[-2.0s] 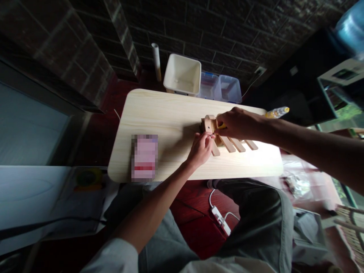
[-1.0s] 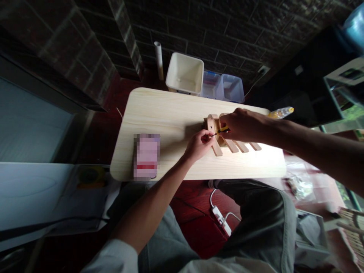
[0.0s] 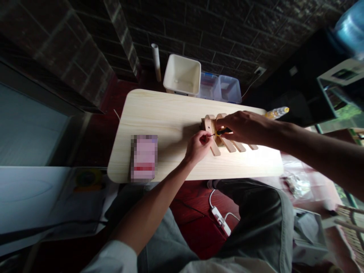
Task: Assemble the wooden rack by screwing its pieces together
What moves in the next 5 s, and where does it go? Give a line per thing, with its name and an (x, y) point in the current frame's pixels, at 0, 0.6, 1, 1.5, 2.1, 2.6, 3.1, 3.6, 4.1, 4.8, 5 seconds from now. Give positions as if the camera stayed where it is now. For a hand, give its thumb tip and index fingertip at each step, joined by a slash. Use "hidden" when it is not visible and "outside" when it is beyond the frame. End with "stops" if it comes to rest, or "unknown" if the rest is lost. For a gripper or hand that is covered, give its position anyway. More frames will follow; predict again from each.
yellow and black screwdriver: (221, 131) (221, 131) (219, 131) (221, 132) (218, 149) (217, 148) (215, 148) (214, 147) (215, 146) (213, 145) (212, 144)
small dark screw: (210, 136) (211, 136) (210, 137) (211, 136) (208, 149) hidden hidden hidden (205, 149) stops
left hand: (211, 138)/(211, 137) (211, 138)/(212, 137) (211, 138)/(212, 137) (211, 137)/(212, 137) (211, 151)/(208, 151) (215, 155)/(207, 153) (210, 153)/(203, 153) (208, 151)/(204, 152) (207, 151)/(204, 152) (209, 151)/(205, 151) (207, 152)/(207, 150)
right hand: (223, 134)/(219, 132) (220, 133)/(223, 128) (222, 133)/(221, 131) (223, 135)/(219, 128) (219, 150)/(219, 144) (222, 152)/(217, 144) (218, 149)/(217, 144) (221, 144)/(214, 147) (220, 145)/(212, 145) (218, 142)/(209, 144) (218, 140)/(213, 144)

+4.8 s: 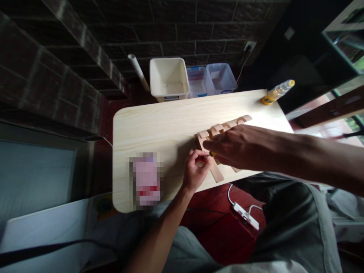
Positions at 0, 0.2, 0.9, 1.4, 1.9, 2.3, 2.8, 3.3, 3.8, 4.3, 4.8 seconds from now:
left hand: (212, 157)/(208, 158) (210, 159)/(209, 156) (209, 155)/(209, 154) (207, 154)/(209, 153) (203, 152)/(209, 152) stops
right hand: (218, 148)/(208, 152) (217, 147)/(212, 151) (217, 148)/(209, 151) (219, 147)/(214, 149) (218, 148)/(211, 152) (218, 150)/(215, 152) (220, 149)/(219, 149) (212, 149)/(212, 152) (220, 150)/(214, 149) (217, 149)/(221, 158) (222, 150)/(213, 150)

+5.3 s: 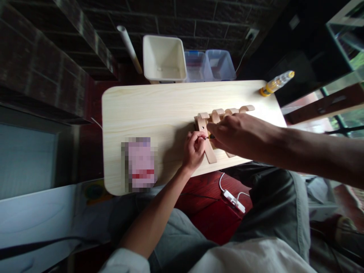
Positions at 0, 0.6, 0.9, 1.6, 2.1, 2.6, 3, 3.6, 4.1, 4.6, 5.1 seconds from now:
right hand: (218, 134)/(218, 137) (219, 131)/(218, 138) (220, 134)/(217, 132) (221, 130)/(216, 133) (219, 132)/(212, 135) (219, 134)/(212, 133) (219, 129)/(219, 137) (223, 133)/(216, 133) (218, 131)/(215, 135) (220, 132)/(212, 135) (218, 135)/(213, 132)

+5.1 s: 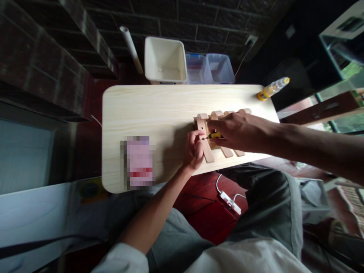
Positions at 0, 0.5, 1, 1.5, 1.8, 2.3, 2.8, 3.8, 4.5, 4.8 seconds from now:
right hand: (217, 136)/(212, 132) (215, 133)/(215, 140) (220, 134)/(212, 134) (218, 136)/(213, 131) (221, 135)/(212, 134) (217, 136)/(211, 130) (218, 135)/(213, 136) (217, 136)/(216, 132) (216, 136)/(216, 133) (221, 135)/(214, 131)

